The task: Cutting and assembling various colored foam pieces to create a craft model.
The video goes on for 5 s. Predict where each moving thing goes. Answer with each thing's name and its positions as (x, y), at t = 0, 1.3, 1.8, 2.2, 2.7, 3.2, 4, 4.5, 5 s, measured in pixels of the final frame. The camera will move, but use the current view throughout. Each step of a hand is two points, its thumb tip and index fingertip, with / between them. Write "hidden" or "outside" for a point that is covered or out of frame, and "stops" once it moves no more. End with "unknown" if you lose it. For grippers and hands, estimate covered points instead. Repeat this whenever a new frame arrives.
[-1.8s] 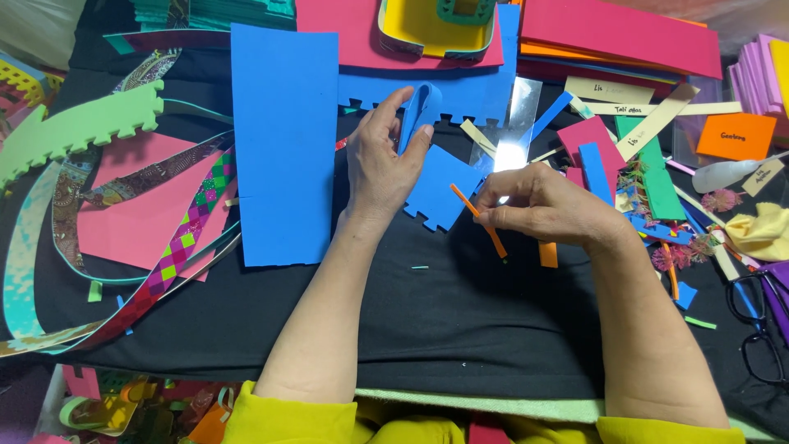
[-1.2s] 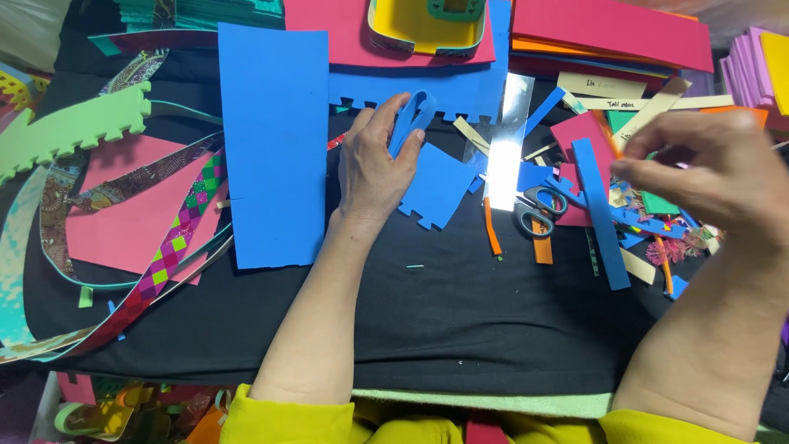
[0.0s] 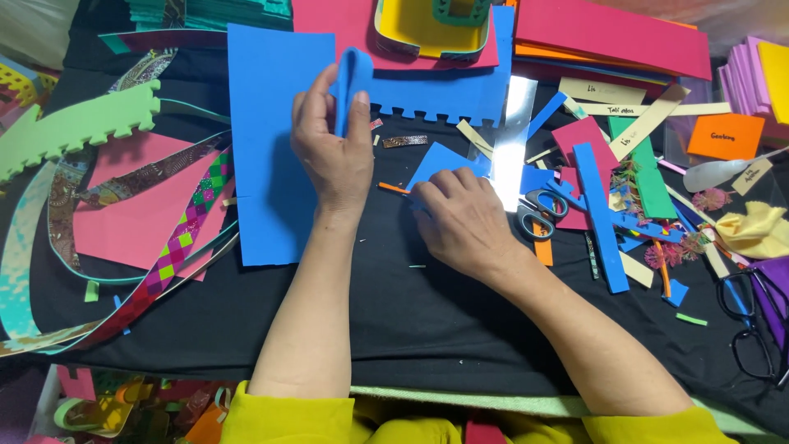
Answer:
bendy blue foam strip: (353, 86) (409, 130) (410, 139) (407, 141) (406, 140) (422, 136) (429, 134) (408, 120) (425, 207)
thin orange foam strip: (394, 189) (411, 208) stops
small light green foam strip: (692, 319) (692, 319) (696, 323) (699, 324) (701, 326) (535, 189) (454, 140) (446, 145) (449, 137)
left hand: (359, 94)/(335, 70) (407, 140)/(402, 114) (410, 150)/(402, 124) (412, 152)/(403, 124) (415, 151)/(405, 123) (422, 149)/(425, 124) (444, 156)/(445, 141) (444, 143)/(445, 145) (446, 142)/(447, 136)
right hand: (418, 213)/(421, 193) (432, 201)/(430, 197) (600, 204)/(602, 209) (684, 319)/(691, 308) (688, 313)/(688, 290) (549, 179)/(561, 137) (469, 127)/(485, 98) (466, 130)/(479, 116) (472, 126)/(490, 112)

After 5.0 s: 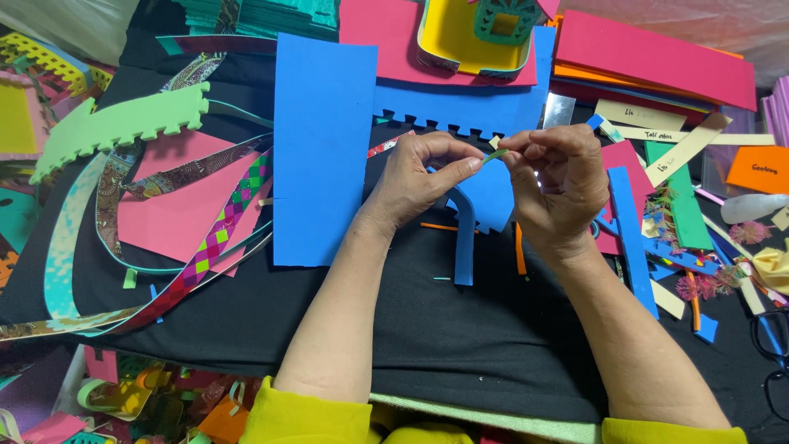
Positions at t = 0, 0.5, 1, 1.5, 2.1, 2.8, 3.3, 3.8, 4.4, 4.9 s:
small light green foam strip: (492, 157) (487, 162) (486, 165) (491, 161) (494, 162) (491, 156) (420, 96) (425, 99) (437, 105) (449, 111)
thin cream foam sliver: (572, 177) (572, 177) (572, 177) (572, 177) (572, 177) (572, 177) (572, 177) (572, 177) (579, 176) (679, 110)
straight wide blue foam strip: (632, 242) (632, 242) (632, 242) (632, 242) (632, 242) (632, 242) (632, 242) (643, 247) (665, 251) (665, 251)
left hand: (483, 159)/(484, 153) (483, 153)/(485, 150) (487, 150)/(489, 147) (492, 156)/(492, 155) (488, 157)/(498, 154) (488, 149)/(496, 164) (405, 99)/(419, 107) (407, 102)/(421, 108) (422, 108)/(434, 113) (432, 113)/(444, 119)
right hand: (511, 145)/(532, 133) (497, 161)/(523, 146) (491, 166)/(516, 145) (489, 162)/(514, 137) (504, 160)/(538, 117) (507, 159)/(551, 113) (639, 143)/(644, 129) (584, 173)/(585, 150) (606, 178)/(598, 179) (729, 119)/(708, 110)

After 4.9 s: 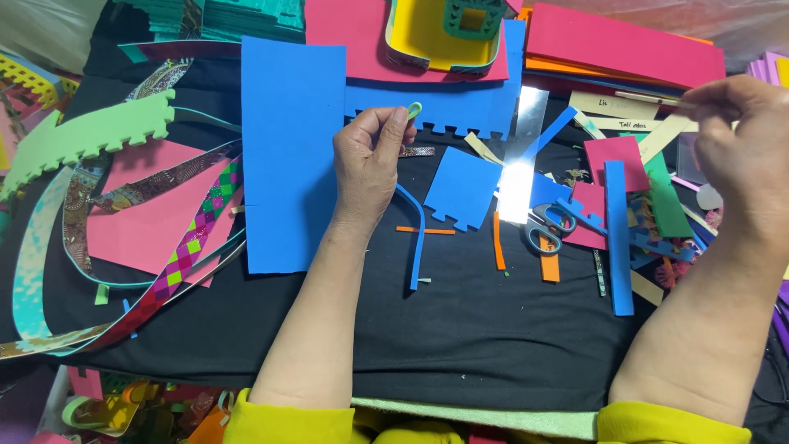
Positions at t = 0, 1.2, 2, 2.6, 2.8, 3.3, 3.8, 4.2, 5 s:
small light green foam strip: (413, 110) (402, 109) (380, 98) (421, 112) (433, 119) (472, 147) (477, 155) (459, 143) (456, 139)
thin teal strip with patterned face: (599, 273) (598, 264) (443, 127) (411, 180) (428, 177) (467, 171) (469, 180) (482, 158) (476, 144)
thin cream foam sliver: (650, 99) (660, 149) stops
left hand: (402, 112)/(415, 117) (389, 112)/(406, 117) (372, 100)/(388, 108) (410, 111)/(424, 120) (422, 117)/(435, 128) (468, 139)/(479, 150) (473, 148)/(483, 160) (452, 136)/(463, 146) (446, 136)/(451, 146)
right hand: (700, 106)/(680, 98) (609, 288)/(624, 303) (495, 148)/(492, 152) (447, 188)/(429, 184) (464, 173)/(455, 160) (471, 172)/(489, 125) (477, 179)/(482, 140) (491, 162)/(501, 150) (480, 162)/(486, 144)

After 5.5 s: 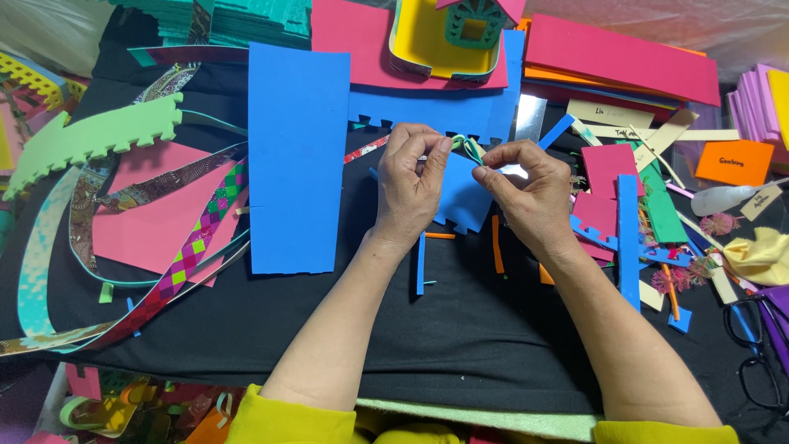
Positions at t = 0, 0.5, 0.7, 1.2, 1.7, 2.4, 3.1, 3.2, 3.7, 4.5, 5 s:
small light green foam strip: (456, 143) (469, 153) (475, 158) (478, 161) (472, 155) (501, 176) (504, 186) (503, 188) (497, 197) (493, 192) (486, 173)
thin teal strip with patterned face: (473, 150) (508, 133) (511, 145) (523, 153) (513, 151) (537, 137) (537, 141) (533, 146) (517, 156) (502, 153) (492, 139)
left hand: (444, 136)/(449, 147) (458, 147)/(461, 161) (464, 150)/(468, 165) (470, 155)/(470, 168) (461, 148)/(460, 165) (495, 173)/(488, 177) (502, 179)/(489, 187) (502, 180)/(487, 188) (495, 189)/(484, 196) (492, 179)/(476, 195) (479, 163)/(468, 178)
right hand: (477, 165)/(484, 159) (496, 160)/(499, 133) (487, 166)/(489, 141) (495, 153)/(499, 151) (484, 172)/(484, 155) (516, 142)/(510, 153) (507, 151)/(510, 160) (501, 159)/(505, 165) (485, 174)/(492, 179) (505, 165)/(483, 169) (495, 178)/(491, 168)

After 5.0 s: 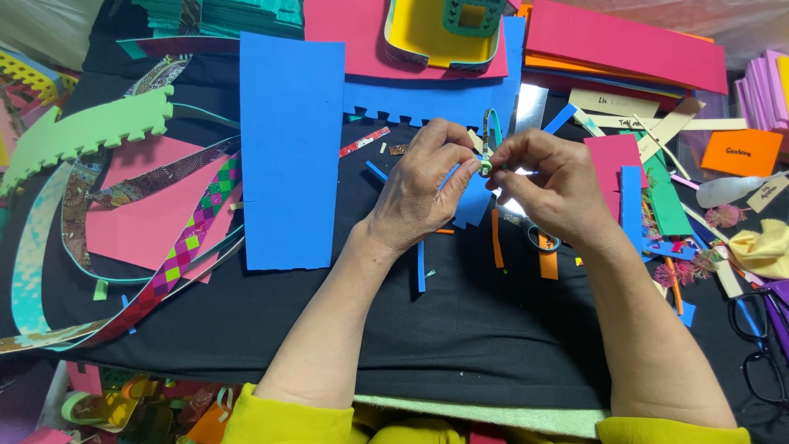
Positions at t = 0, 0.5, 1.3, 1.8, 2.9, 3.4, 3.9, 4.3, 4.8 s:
small light green foam strip: (485, 166) (482, 155) (463, 144) (467, 147) (481, 157) (481, 156) (477, 156) stops
thin teal strip with patterned face: (491, 132) (482, 134) (485, 146) (496, 157) (484, 169) stops
left hand: (478, 157)/(467, 172) (480, 155)/(466, 166) (451, 137)/(456, 151) (466, 150)/(464, 159) (478, 162)/(476, 164) (477, 152)/(475, 164) (469, 147)/(466, 165) (470, 146)/(470, 162) (464, 142)/(466, 159)
right hand: (495, 172)/(490, 162) (479, 168)/(483, 145) (496, 175)/(496, 157) (502, 173)/(502, 145) (483, 178)/(490, 165) (490, 183)/(490, 148) (492, 194)/(480, 157) (488, 191)/(479, 161) (486, 187)/(482, 178)

